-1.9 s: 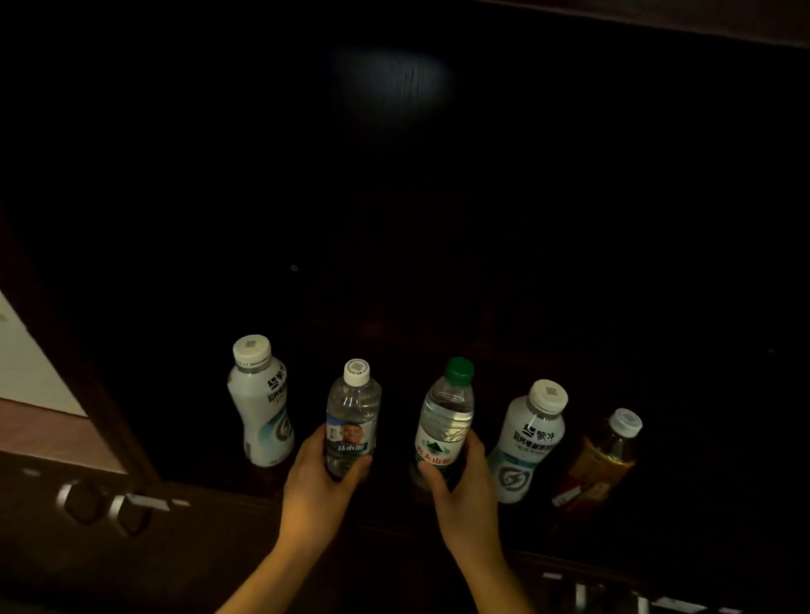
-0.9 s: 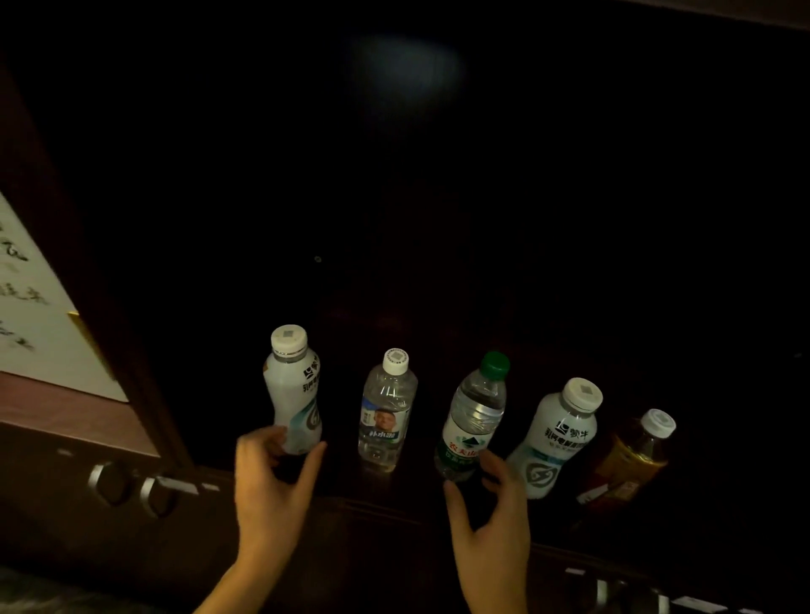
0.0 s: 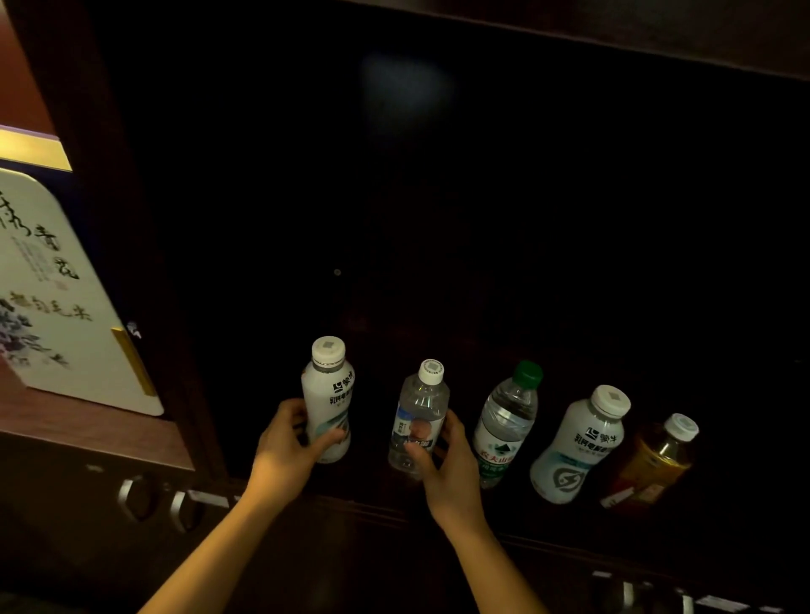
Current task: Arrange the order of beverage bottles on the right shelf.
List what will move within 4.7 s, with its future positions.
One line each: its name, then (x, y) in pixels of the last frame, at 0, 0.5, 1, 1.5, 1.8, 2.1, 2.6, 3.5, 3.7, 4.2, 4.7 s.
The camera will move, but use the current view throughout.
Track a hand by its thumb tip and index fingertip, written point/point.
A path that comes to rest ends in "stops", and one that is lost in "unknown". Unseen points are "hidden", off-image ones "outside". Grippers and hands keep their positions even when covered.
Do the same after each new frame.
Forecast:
white drink bottle with teal band: (328, 400) (326, 396) (335, 394) (372, 403) (371, 403) stops
water bottle with green cap: (506, 423) (506, 423) (506, 423) (506, 423) (506, 423) (506, 423) (479, 418) (467, 418) stops
white drink bottle with teal band: (581, 443) (581, 443) (581, 443) (581, 443) (581, 443) (581, 443) (581, 443) (581, 443) (579, 442) (540, 431) (513, 429)
left hand: (343, 434)/(314, 402) (318, 427)/(318, 396) (319, 425)/(320, 394) (356, 433)/(357, 400) stops
right hand: (408, 443)/(434, 406) (411, 443)/(430, 404) (412, 444)/(434, 404) (411, 443)/(433, 404) (430, 479)/(440, 457) (496, 485)/(521, 457) (468, 457)/(483, 417) (571, 499)/(598, 466) (568, 480)/(583, 445) (526, 466)/(544, 437) (506, 472)/(528, 439)

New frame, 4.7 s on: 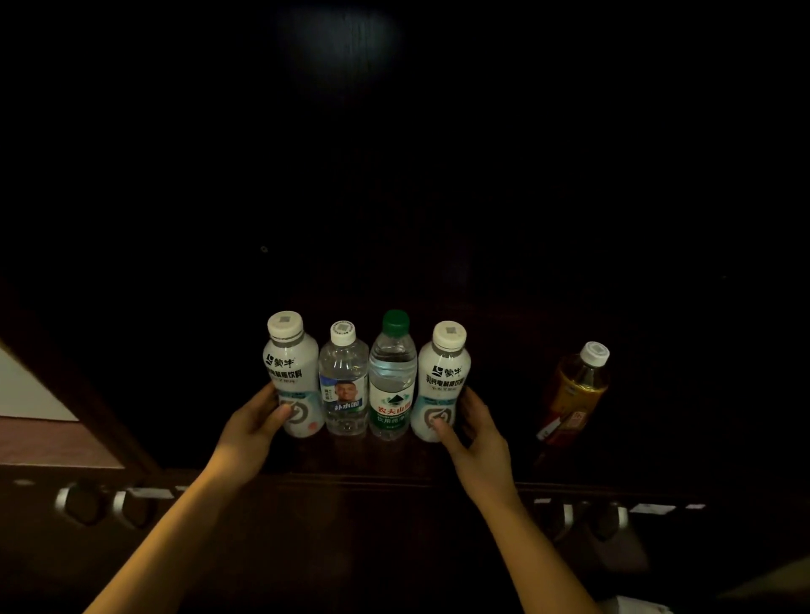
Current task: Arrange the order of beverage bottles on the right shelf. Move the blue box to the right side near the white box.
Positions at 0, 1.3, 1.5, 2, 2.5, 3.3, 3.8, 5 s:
white drink bottle with teal band: (294, 375) (290, 375) (290, 375) (293, 375) (268, 388) (268, 388) hidden hidden
amber tea bottle: (576, 394) (493, 389) (483, 389) (486, 388) (495, 375) (495, 375) hidden hidden
left hand: (288, 409)/(287, 376) (287, 408)/(285, 377) (287, 408)/(282, 378) (275, 407)/(266, 369) (253, 401)/(243, 361) outside unknown
right hand: (436, 421)/(460, 387) (484, 420)/(509, 390) (474, 420)/(501, 389) (487, 411)/(533, 365) (424, 412)/(440, 366) outside outside outside

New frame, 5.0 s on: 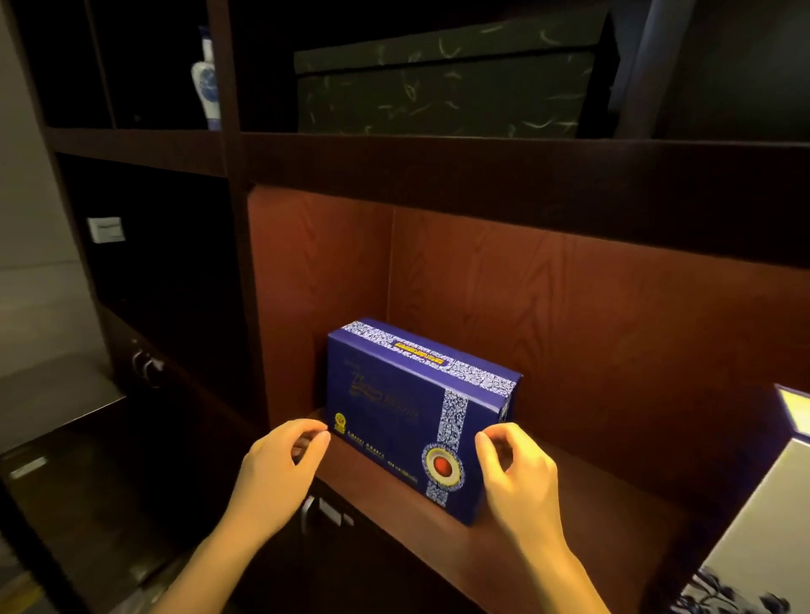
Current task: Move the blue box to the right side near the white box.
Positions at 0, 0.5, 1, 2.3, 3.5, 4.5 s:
blue tea gift box: (415, 413) (415, 413) (408, 404) (472, 453) (521, 482) (517, 481)
left hand: (324, 437)/(328, 433) (328, 354)/(330, 347) (348, 332)/(352, 331) (398, 362)/(403, 372) (443, 384)/(445, 394) (445, 385)/(443, 396)
right hand: (478, 440)/(483, 445) (492, 397)/(490, 394) (491, 396)/(499, 405) (590, 461)/(578, 457) outside/(794, 611) outside

